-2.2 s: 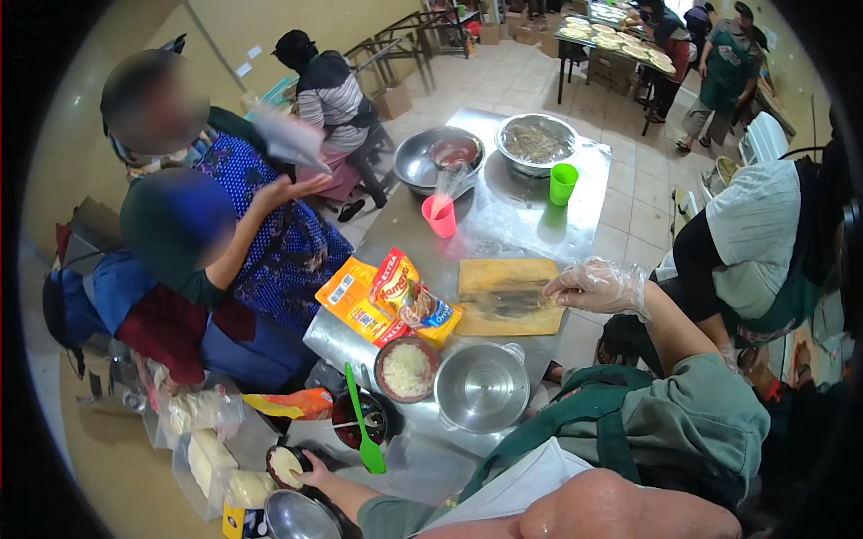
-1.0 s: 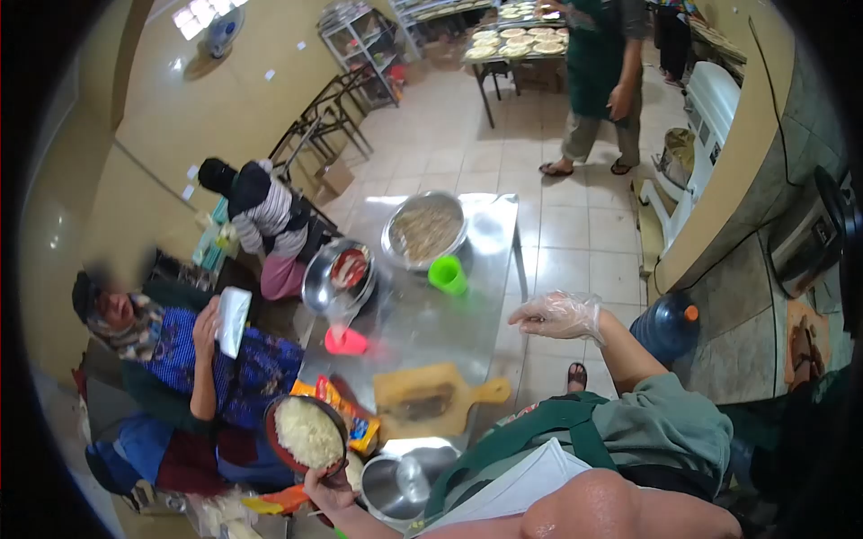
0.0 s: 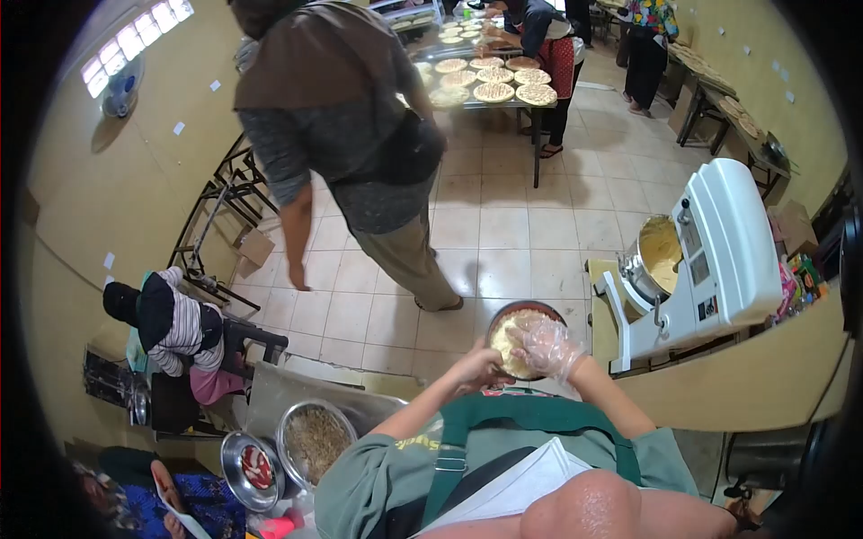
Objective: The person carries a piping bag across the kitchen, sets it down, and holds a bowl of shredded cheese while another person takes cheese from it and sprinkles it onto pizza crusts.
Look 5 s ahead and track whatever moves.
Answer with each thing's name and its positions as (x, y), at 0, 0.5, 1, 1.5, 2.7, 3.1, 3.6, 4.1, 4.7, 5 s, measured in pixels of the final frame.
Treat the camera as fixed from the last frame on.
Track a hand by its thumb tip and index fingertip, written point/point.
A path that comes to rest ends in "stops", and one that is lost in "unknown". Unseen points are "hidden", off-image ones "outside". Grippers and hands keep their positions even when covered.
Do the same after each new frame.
dark red-lined bowl of shredded cheese: (523, 340) (506, 187) (454, 126) (433, 89) (409, 86) (408, 86) (408, 89) (414, 86) (435, 78) (434, 79)
left hand: (502, 360)/(503, 337) (492, 198)/(494, 196) (445, 130)/(445, 136) (425, 91)/(428, 97) (406, 85)/(409, 90) (405, 85)/(409, 90) (405, 88)/(409, 93) (411, 86)/(414, 91) (431, 79)/(427, 85) (430, 79)/(427, 86)
right hand: (515, 354)/(513, 329) (506, 200)/(494, 185) (451, 111)/(443, 109) (436, 62)/(435, 65) (451, 71)/(452, 72) (453, 76)/(453, 77) (452, 79)/(450, 80) (452, 83)/(452, 83) (440, 77)/(436, 76) (446, 68)/(446, 70)

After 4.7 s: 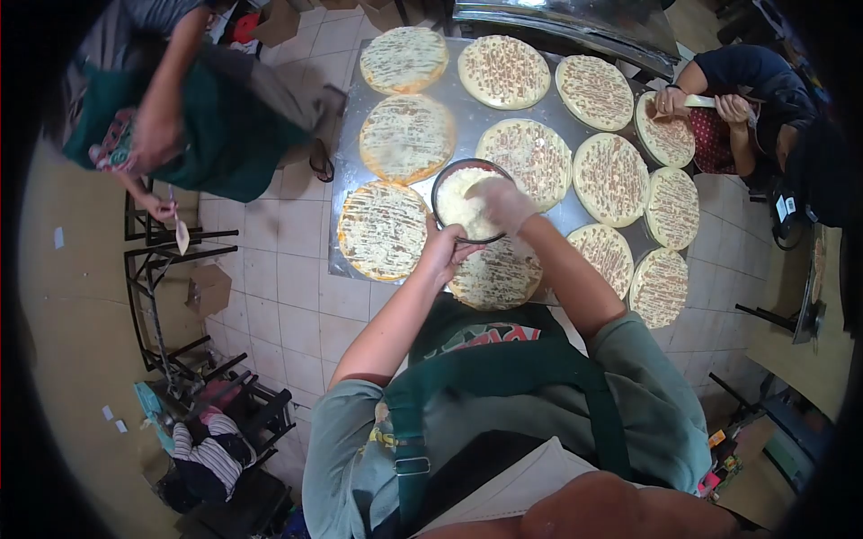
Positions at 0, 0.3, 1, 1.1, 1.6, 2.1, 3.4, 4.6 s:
dark red-lined bowl of shredded cheese: (471, 201) (467, 199) (426, 218) (427, 218) (425, 226) (427, 228) (394, 200) (583, 235)
left hand: (463, 231)/(446, 214) (458, 229)/(445, 214) (417, 251)/(423, 242) (417, 251)/(423, 243) (416, 258)/(423, 251) (419, 261)/(424, 252) (376, 229)/(373, 207) (563, 256)/(552, 239)
right hand: (486, 204)/(474, 188) (512, 168)/(507, 160) (555, 145)/(558, 136) (560, 157)/(563, 150) (560, 150)/(557, 146) (567, 171)/(569, 167) (492, 177)/(490, 170) (636, 221)/(638, 200)

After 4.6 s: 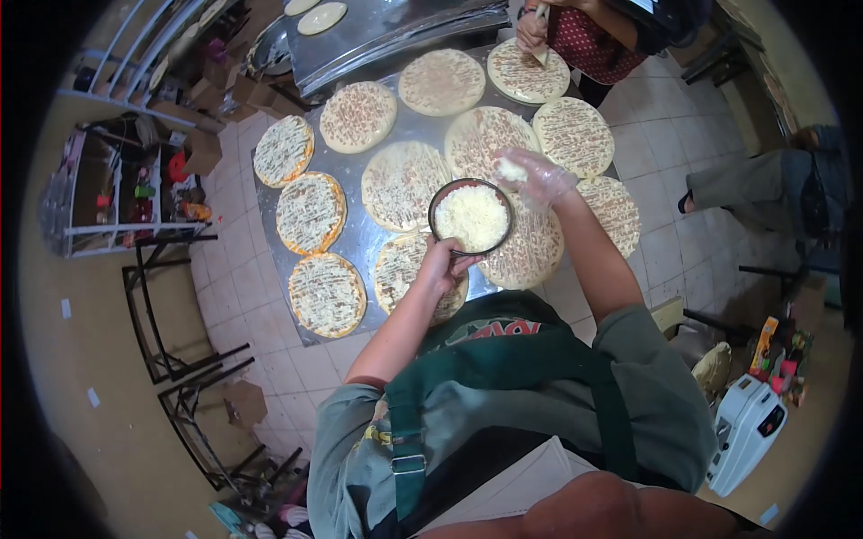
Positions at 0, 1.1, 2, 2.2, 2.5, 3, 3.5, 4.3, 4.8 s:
dark red-lined bowl of shredded cheese: (472, 217) (397, 273) (401, 271) (408, 260) (438, 230) (470, 205) (431, 234) stops
left hand: (457, 247)/(448, 236) (399, 308)/(389, 291) (403, 306)/(403, 293) (409, 293)/(407, 282) (435, 261)/(416, 253) (462, 234)/(446, 223) (428, 263)/(411, 252) (429, 265)/(416, 253) (430, 266)/(418, 253)
right hand: (507, 176)/(497, 155) (479, 140)/(475, 134) (488, 163)/(485, 156) (479, 164)/(474, 156) (464, 205)/(454, 192) (480, 188)/(471, 181) (486, 111)/(484, 109) (524, 153)/(524, 144) (522, 125)/(520, 120)

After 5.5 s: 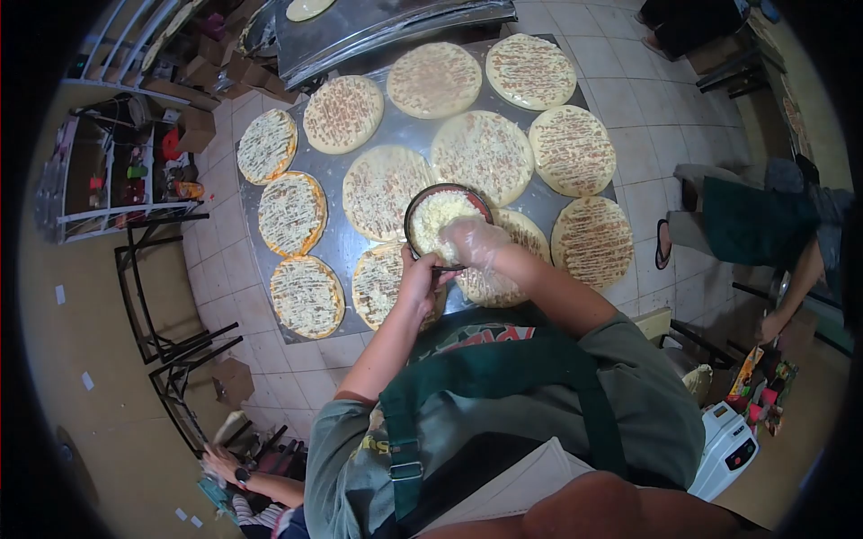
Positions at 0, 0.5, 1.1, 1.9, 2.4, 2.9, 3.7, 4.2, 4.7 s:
dark red-lined bowl of shredded cheese: (448, 226) (438, 239) (413, 252) (380, 294) (377, 303) (360, 332) (351, 355) (374, 359) (420, 372)
left hand: (437, 260)/(423, 245) (429, 271)/(419, 256) (406, 287)/(410, 277) (384, 328)/(376, 311) (382, 336)/(374, 319) (368, 362)/(357, 349) (364, 383)/(351, 369) (379, 389)/(368, 370) (418, 401)/(407, 379)
right hand: (456, 250)/(449, 236) (518, 150)/(517, 144) (511, 187)/(514, 180) (443, 144)/(444, 140) (419, 186)/(416, 182) (388, 223)/(389, 219) (340, 194)/(339, 184) (382, 383)/(367, 363) (423, 395)/(416, 384)

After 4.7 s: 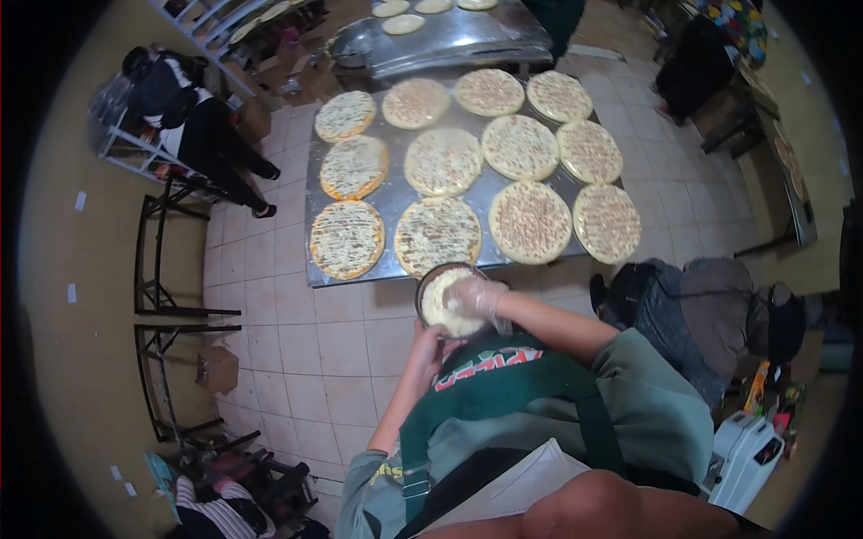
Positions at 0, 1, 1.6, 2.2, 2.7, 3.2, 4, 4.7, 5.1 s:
dark red-lined bowl of shredded cheese: (452, 300) (523, 272) (532, 263) (529, 263) (540, 257) (554, 252) (589, 239) (556, 257) (543, 264)
left hand: (445, 329)/(434, 315) (521, 299)/(512, 291) (528, 291)/(527, 286) (526, 289)/(520, 283) (535, 282)/(531, 277) (550, 276)/(536, 266) (584, 260)/(563, 245) (550, 282)/(548, 281) (539, 292)/(538, 290)
right hand: (455, 313)/(447, 304) (598, 221)/(596, 216) (603, 212)/(601, 207) (635, 216)/(633, 215) (641, 228)/(640, 226) (623, 201)/(619, 197) (606, 234)/(598, 229) (629, 195)/(627, 191) (606, 189)/(601, 186)

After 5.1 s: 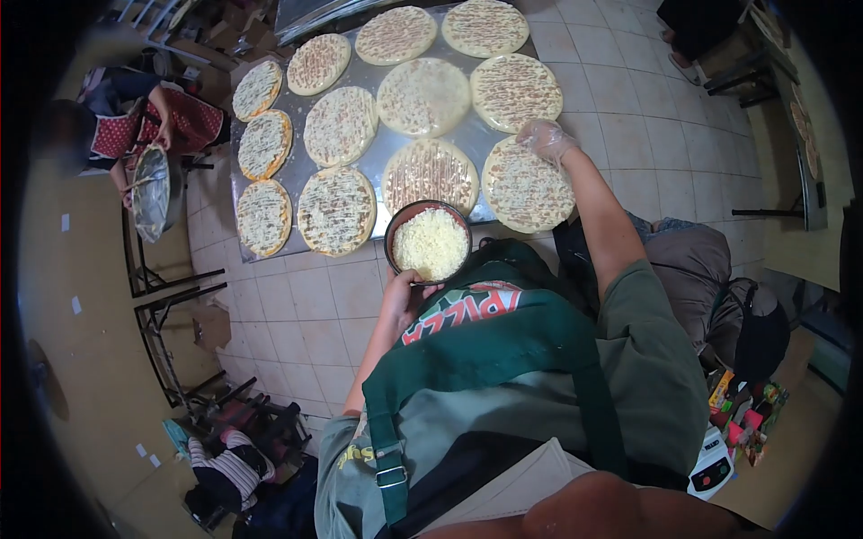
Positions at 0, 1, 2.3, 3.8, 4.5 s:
dark red-lined bowl of shredded cheese: (429, 243) (426, 234) (404, 187) (423, 204) (465, 264)
left hand: (417, 278)/(425, 270) (414, 267)/(421, 257) (373, 210)/(382, 199) (392, 219)/(402, 198) (438, 265)/(453, 243)
right hand: (527, 143)/(521, 139) (575, 186)/(571, 176) (532, 218)/(538, 212) (414, 199)/(418, 194) (457, 258)/(467, 244)

